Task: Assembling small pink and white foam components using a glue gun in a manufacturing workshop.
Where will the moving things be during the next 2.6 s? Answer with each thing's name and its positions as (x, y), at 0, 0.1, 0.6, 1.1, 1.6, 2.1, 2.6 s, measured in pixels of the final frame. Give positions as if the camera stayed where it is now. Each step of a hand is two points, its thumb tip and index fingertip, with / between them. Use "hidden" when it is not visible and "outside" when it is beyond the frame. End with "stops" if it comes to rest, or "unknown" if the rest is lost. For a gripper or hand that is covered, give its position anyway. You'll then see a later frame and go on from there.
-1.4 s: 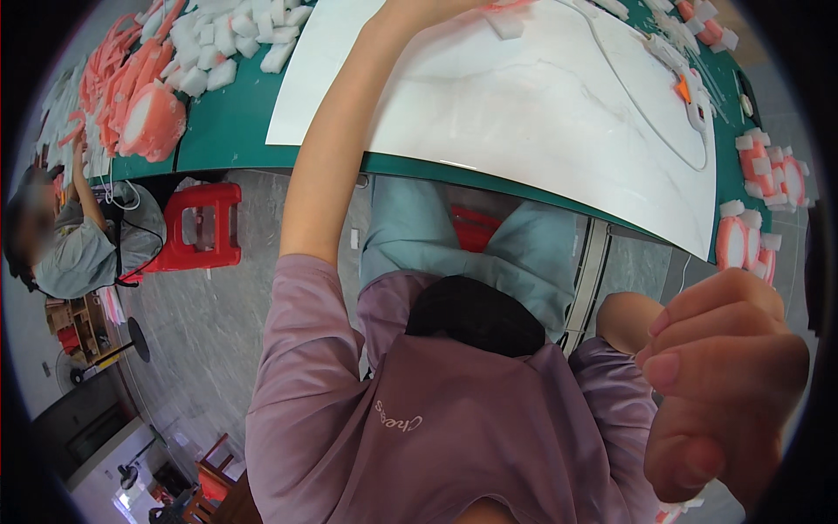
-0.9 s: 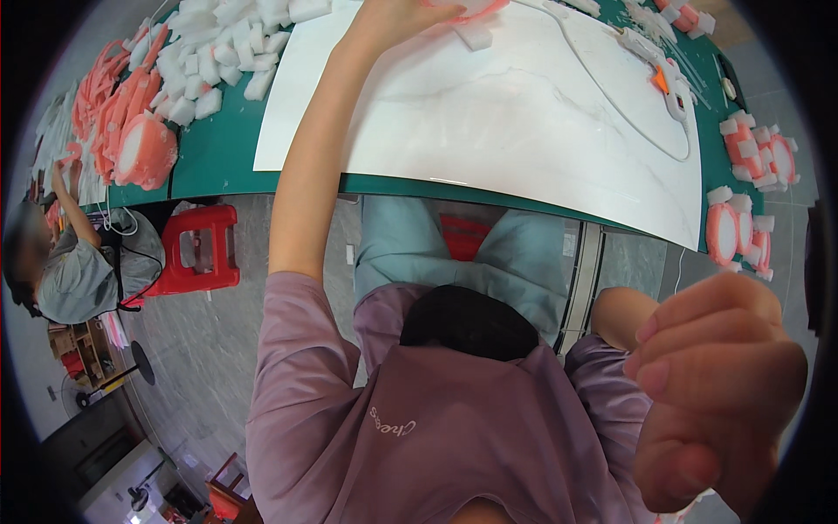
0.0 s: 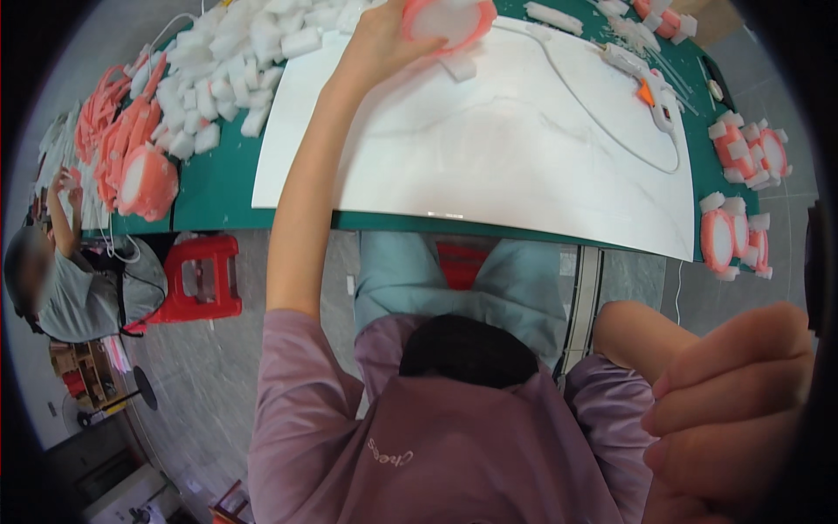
pink ring with white foam center and pads: (448, 18) (450, 18) (511, 18) (608, 116) (761, 206) (751, 229) (747, 237)
left hand: (447, 40)/outside (448, 36)/outside (519, 40)/outside (594, 144)/(590, 18) (600, 181)/(617, 95) unknown
right hand: (721, 428)/(718, 376) (729, 410)/(730, 367) (751, 364)/(767, 348) (658, 167)/(687, 124) (761, 240)/(759, 232) (751, 255)/(753, 257) (762, 258)/(751, 260)

